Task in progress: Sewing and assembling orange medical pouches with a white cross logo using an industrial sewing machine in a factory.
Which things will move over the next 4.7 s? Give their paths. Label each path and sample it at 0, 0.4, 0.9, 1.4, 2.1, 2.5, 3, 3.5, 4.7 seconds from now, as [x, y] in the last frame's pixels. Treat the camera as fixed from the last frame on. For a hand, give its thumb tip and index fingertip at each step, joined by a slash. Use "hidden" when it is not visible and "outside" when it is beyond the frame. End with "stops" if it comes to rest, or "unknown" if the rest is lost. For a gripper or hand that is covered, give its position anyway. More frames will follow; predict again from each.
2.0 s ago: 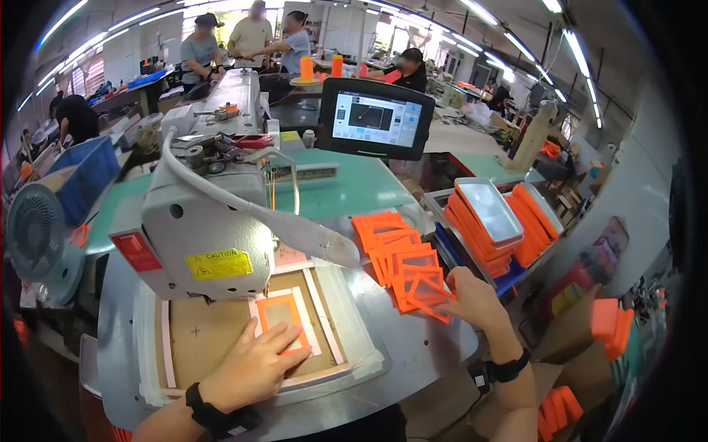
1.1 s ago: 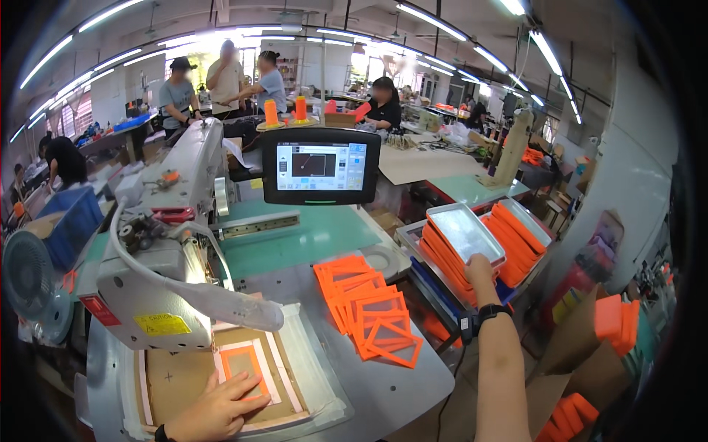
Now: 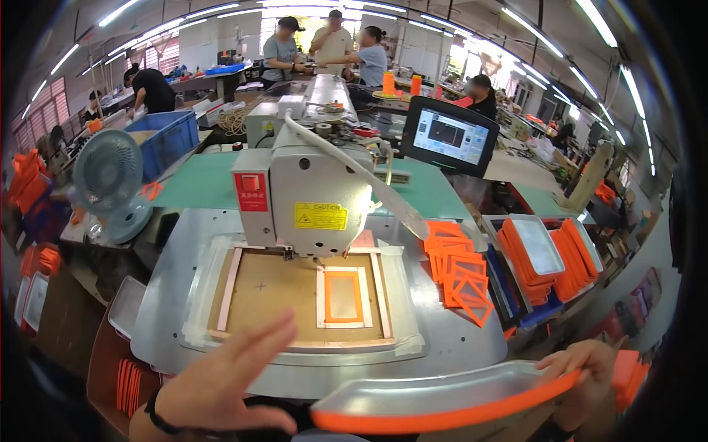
orange pouch shell with white cross and silver lining: [442, 400] [309, 317] [305, 278] [309, 286] [315, 287] [329, 284] [338, 278] [367, 284] [333, 296]
left hand: [301, 415]/[300, 331] [244, 372]/[253, 360] [244, 329]/[260, 315] [251, 340]/[269, 327] [279, 346]/[272, 316] [293, 330]/[319, 272] [297, 340]/[308, 292] [300, 351]/[308, 294] [311, 344]/[323, 292]
right hand: [584, 377]/[569, 369] [428, 358]/[436, 347] [402, 325]/[405, 318] [395, 345]/[391, 336] [394, 341]/[394, 337] [386, 344]/[386, 336] [389, 343]/[383, 337] [392, 290]/[382, 281] [395, 330]/[383, 263]

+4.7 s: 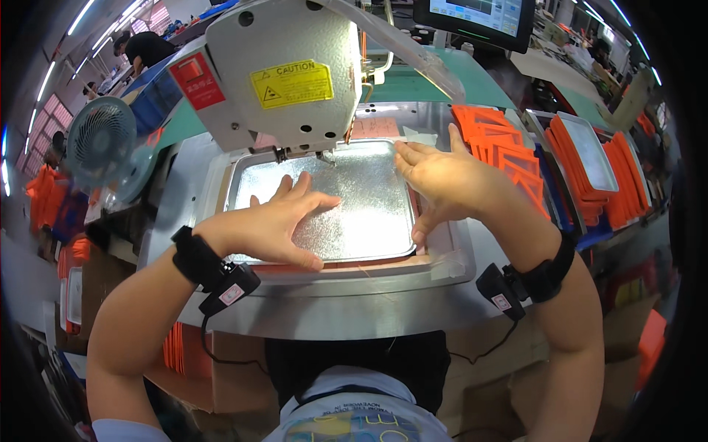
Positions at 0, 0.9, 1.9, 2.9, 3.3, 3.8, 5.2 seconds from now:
orange pouch shell with white cross and silver lining: [323, 204] [332, 201] [319, 215] [318, 219] [312, 219] [311, 220] [295, 196]
left hand: [317, 270]/[331, 202] [308, 248]/[300, 173] [341, 275]/[338, 213] [345, 274]/[341, 213] [340, 273]/[336, 212] [338, 272]/[334, 213] [294, 225]/[300, 174]
right hand: [423, 244]/[402, 158] [397, 230]/[403, 170] [420, 257]/[405, 161] [429, 255]/[410, 166] [422, 255]/[407, 166] [421, 256]/[406, 166] [371, 213]/[366, 171]

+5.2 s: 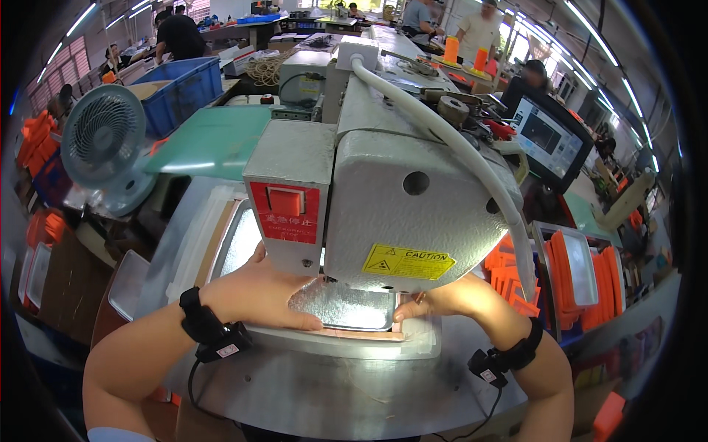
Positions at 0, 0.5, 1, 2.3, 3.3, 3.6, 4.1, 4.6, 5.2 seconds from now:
orange pouch shell with white cross and silver lining: [321, 293] [334, 297] [353, 302] [346, 323] [333, 321] [342, 324] [334, 314] [335, 323] [348, 335]
red-handled thread snips: [497, 128] [497, 128] [497, 128] [497, 128] [497, 128] [497, 128] [480, 92] [443, 408] [408, 391]
left hand: [321, 329]/[330, 271] [334, 312]/[333, 275] [361, 314]/[359, 283] [278, 323]/[261, 278] [228, 318]/[229, 285] [277, 367]/[264, 328] [328, 371]/[332, 363] [332, 361]/[332, 356] [338, 345]/[330, 335]
right hand: [394, 326]/[392, 279] [409, 301]/[403, 239] [432, 286]/[422, 260] [424, 347]/[440, 285] [419, 328]/[420, 292] [523, 236]/[526, 227] [482, 95]/[470, 89] [461, 415]/[453, 407] [413, 393]/[426, 389]

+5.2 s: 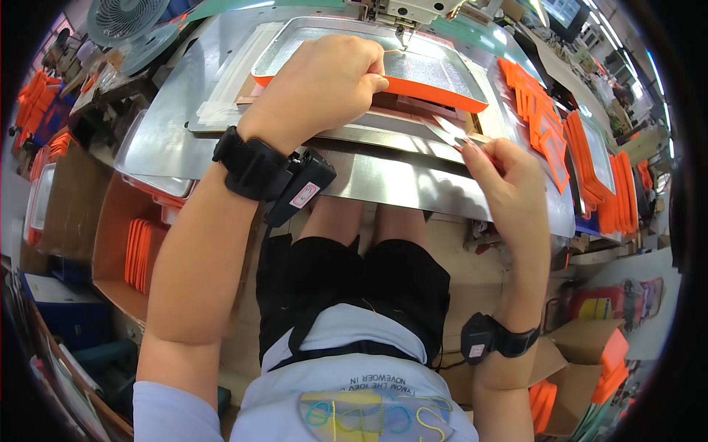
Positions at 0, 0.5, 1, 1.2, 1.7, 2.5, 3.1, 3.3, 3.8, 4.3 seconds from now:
orange pouch shell with white cross and silver lining: [387, 69] [388, 65] [365, 66] [360, 63] [328, 62] [261, 23] [141, 75] [139, 71] [93, 92] [118, 86]
red-handled thread snips: [460, 138] [439, 115] [467, 153] [551, 164] [431, 141] [356, 139] [345, 78] [324, 78] [282, 184] [372, 212]
left hand: [377, 78]/[366, 75] [378, 82]/[367, 78] [372, 97]/[367, 94] [359, 101]/[352, 103] [218, 89]/[208, 76] [271, 87]/[265, 69] [154, 138]/[139, 122] [152, 141]/[136, 127] [107, 149]/[96, 138] [108, 151]/[110, 140]
right hand: [464, 151]/[475, 164] [424, 116]/[449, 141] [464, 163]/[481, 168] [526, 159]/[529, 174] [440, 140]/[435, 101] [371, 129]/[352, 91] [357, 74]/[377, 67] [327, 73]/[350, 66] [283, 175]/[300, 148] [389, 217]/[400, 186]

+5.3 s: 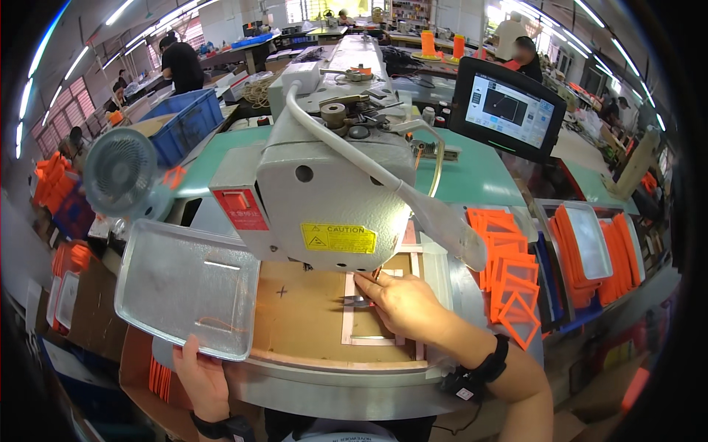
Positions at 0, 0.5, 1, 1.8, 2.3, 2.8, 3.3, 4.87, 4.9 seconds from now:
orange pouch shell with white cross and silver lining: [188, 290] [194, 297] [187, 315] [179, 278] [176, 277] [176, 278] [172, 299] [125, 322] [124, 322]
red-handled thread snips: [358, 302] hidden hidden [348, 384] [351, 380] [353, 378] [360, 372] hidden hidden
left hand: [191, 339]/[185, 320] [184, 344]/[183, 328] [188, 352]/[184, 336] [202, 337]/[194, 320] [204, 337]/[194, 318] [203, 337]/[197, 321] [186, 331]/[195, 316] [152, 323]/[165, 296] [151, 323]/[164, 297]
right hand: [379, 300]/[361, 279] [353, 385]/[324, 360] [355, 395]/[352, 386] [363, 378]/[354, 372] [364, 372]/[360, 370] [365, 371]/[360, 368] [374, 367]/[364, 363] [361, 369]/[360, 361] [361, 369]/[361, 361]

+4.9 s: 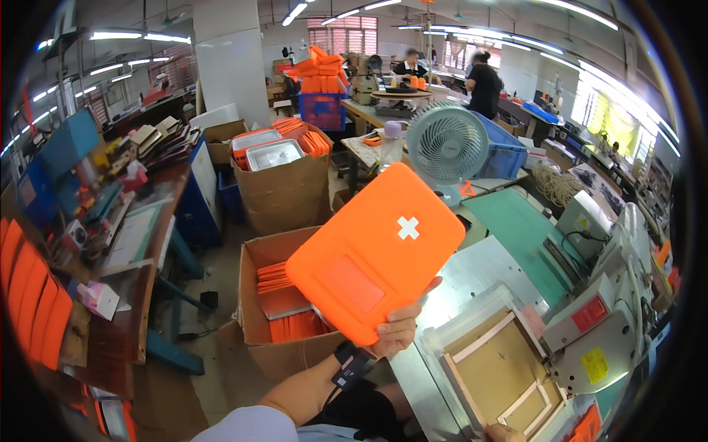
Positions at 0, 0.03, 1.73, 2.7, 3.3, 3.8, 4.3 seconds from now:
red-handled thread snips: hidden hidden [649, 296] [651, 326] stops
left hand: [400, 280]/[439, 280] [400, 280]/[440, 280] [301, 224]/[305, 210] [470, 409]/[495, 406] [484, 356]/[509, 337] [486, 410]/[519, 395] [489, 418]/[520, 403]
right hand: [478, 441]/[484, 436] [479, 441]/[485, 436] [652, 305]/[650, 293] unknown

